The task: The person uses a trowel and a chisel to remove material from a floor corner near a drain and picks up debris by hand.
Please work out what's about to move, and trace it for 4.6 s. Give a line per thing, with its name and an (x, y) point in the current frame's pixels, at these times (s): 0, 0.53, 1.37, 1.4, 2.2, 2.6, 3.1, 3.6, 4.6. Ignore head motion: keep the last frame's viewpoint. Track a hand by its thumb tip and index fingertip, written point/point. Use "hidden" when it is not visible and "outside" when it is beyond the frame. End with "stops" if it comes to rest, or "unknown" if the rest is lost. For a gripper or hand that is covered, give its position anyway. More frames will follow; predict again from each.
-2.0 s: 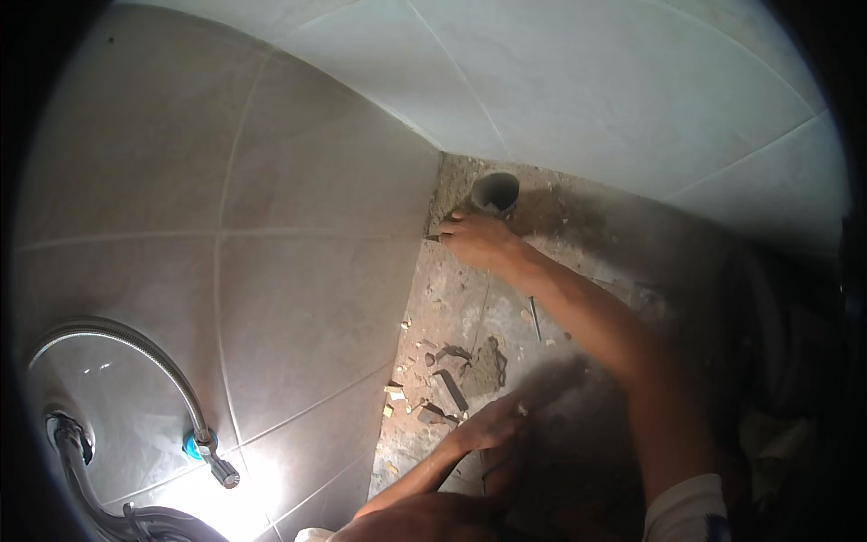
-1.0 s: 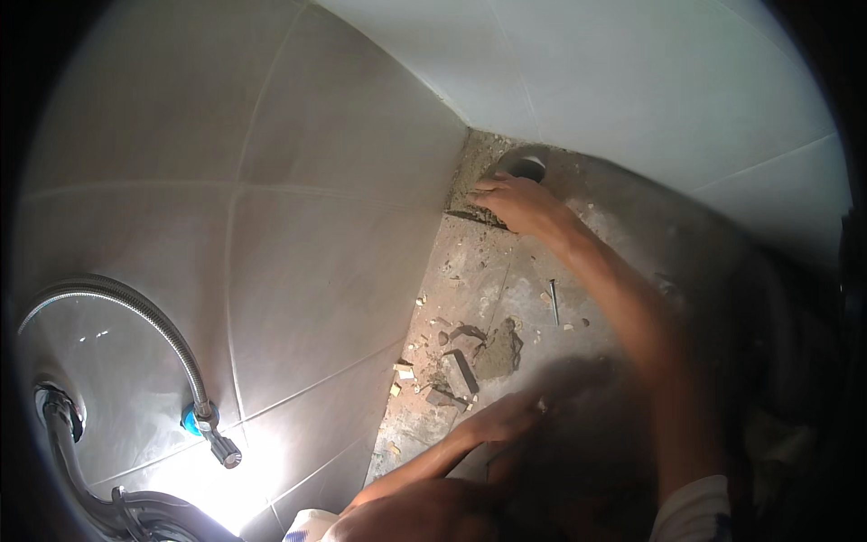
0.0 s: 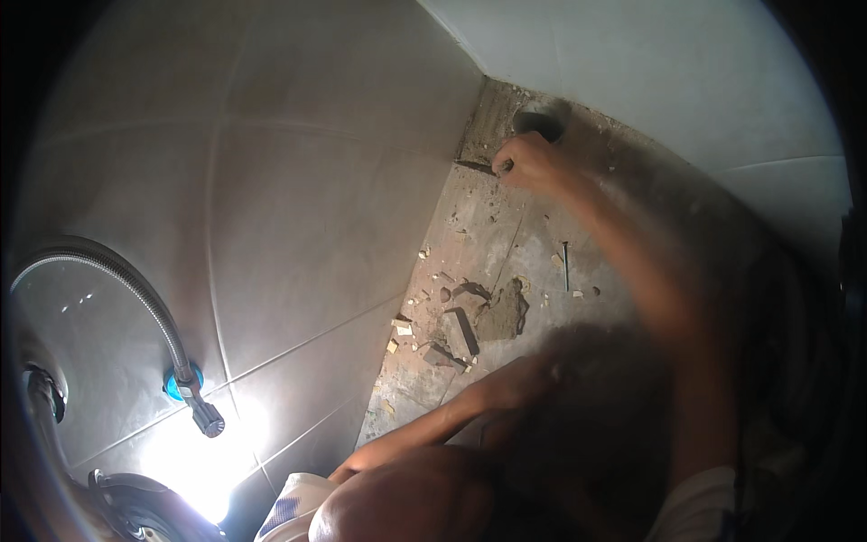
left hand: (556, 387)/(572, 364) (555, 384)/(570, 351) (545, 388)/(551, 364) (542, 389)/(544, 371) (557, 390)/(568, 371) (553, 387)/(561, 363) (561, 388)/(566, 369) (559, 385)/(562, 368) (551, 390)/(570, 364)
right hand: (507, 180)/(500, 168) (486, 157)/(477, 145) (487, 185)/(478, 186) (482, 203)/(470, 204) (515, 172)/(509, 174) (493, 182)/(489, 180) (514, 163)/(502, 161) (515, 170)/(513, 173) (523, 185)/(520, 173)

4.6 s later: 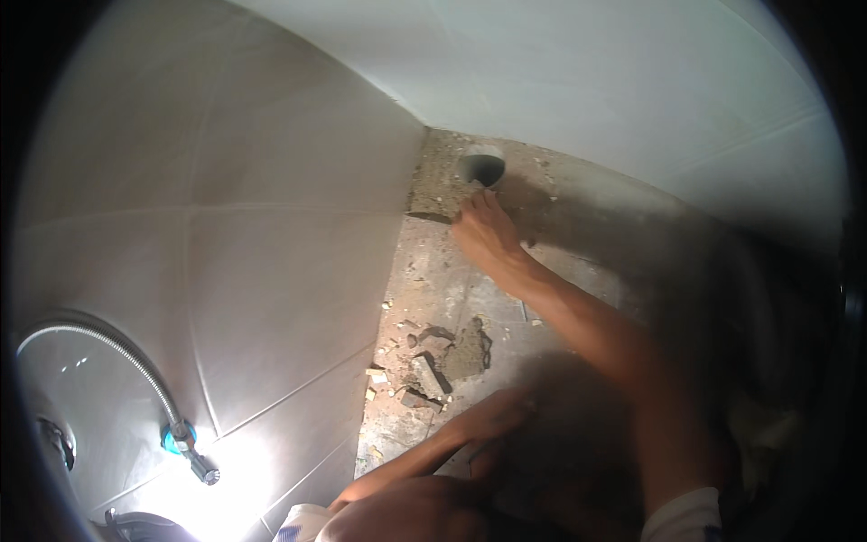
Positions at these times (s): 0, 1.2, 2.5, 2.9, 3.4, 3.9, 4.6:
metal chisel with dark handle: (509, 428) (431, 382) (566, 355) (570, 351) (570, 352) (520, 350) (385, 176)
left hand: (527, 415)/(542, 388) (449, 331)/(456, 330) (479, 182)/(431, 151) (476, 206)/(422, 190) (459, 178)/(424, 161) (472, 331)/(469, 314) (392, 162)/(389, 154)
right hand: (472, 227)/(468, 216) (476, 346)/(472, 322) (546, 372)/(557, 382) (547, 374)/(557, 379) (548, 373)/(557, 374) (521, 368)/(520, 363) (634, 341)/(669, 321)

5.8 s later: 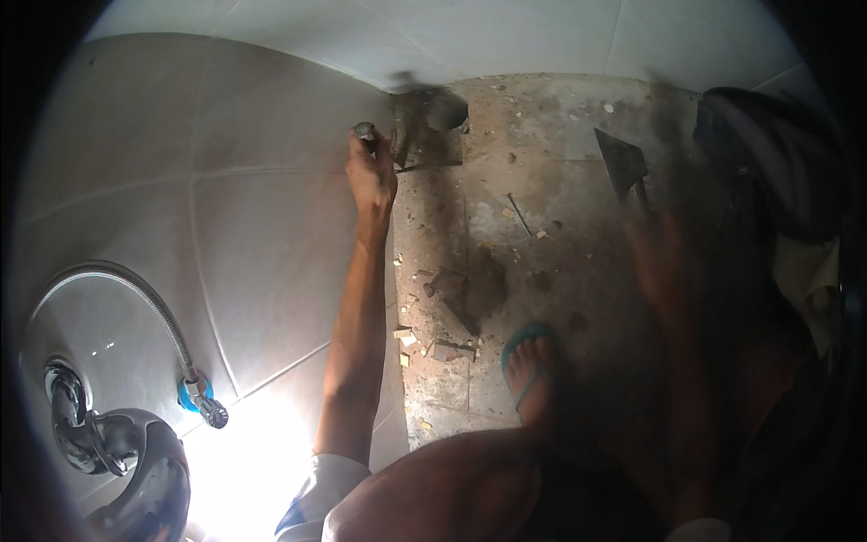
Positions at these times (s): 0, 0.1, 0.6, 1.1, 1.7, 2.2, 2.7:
metal chisel with dark handle: (375, 144) (382, 136) (374, 139) (372, 140) (379, 97) (380, 159) (521, 270)
wide-bladed trowel: (626, 168) (620, 169) (619, 175) (620, 177) (602, 192) (618, 187) (614, 207)
left hand: (382, 136)/(372, 135) (393, 131)/(382, 127) (380, 127)/(370, 125) (372, 128)/(363, 128) (382, 88)/(370, 90) (389, 149)/(377, 154) (543, 251)/(542, 262)
right hand: (631, 223)/(646, 219) (627, 225)/(641, 221) (626, 230)/(639, 224) (627, 233)/(637, 227) (618, 246)/(635, 240) (619, 253)/(635, 239) (648, 241)/(671, 223)

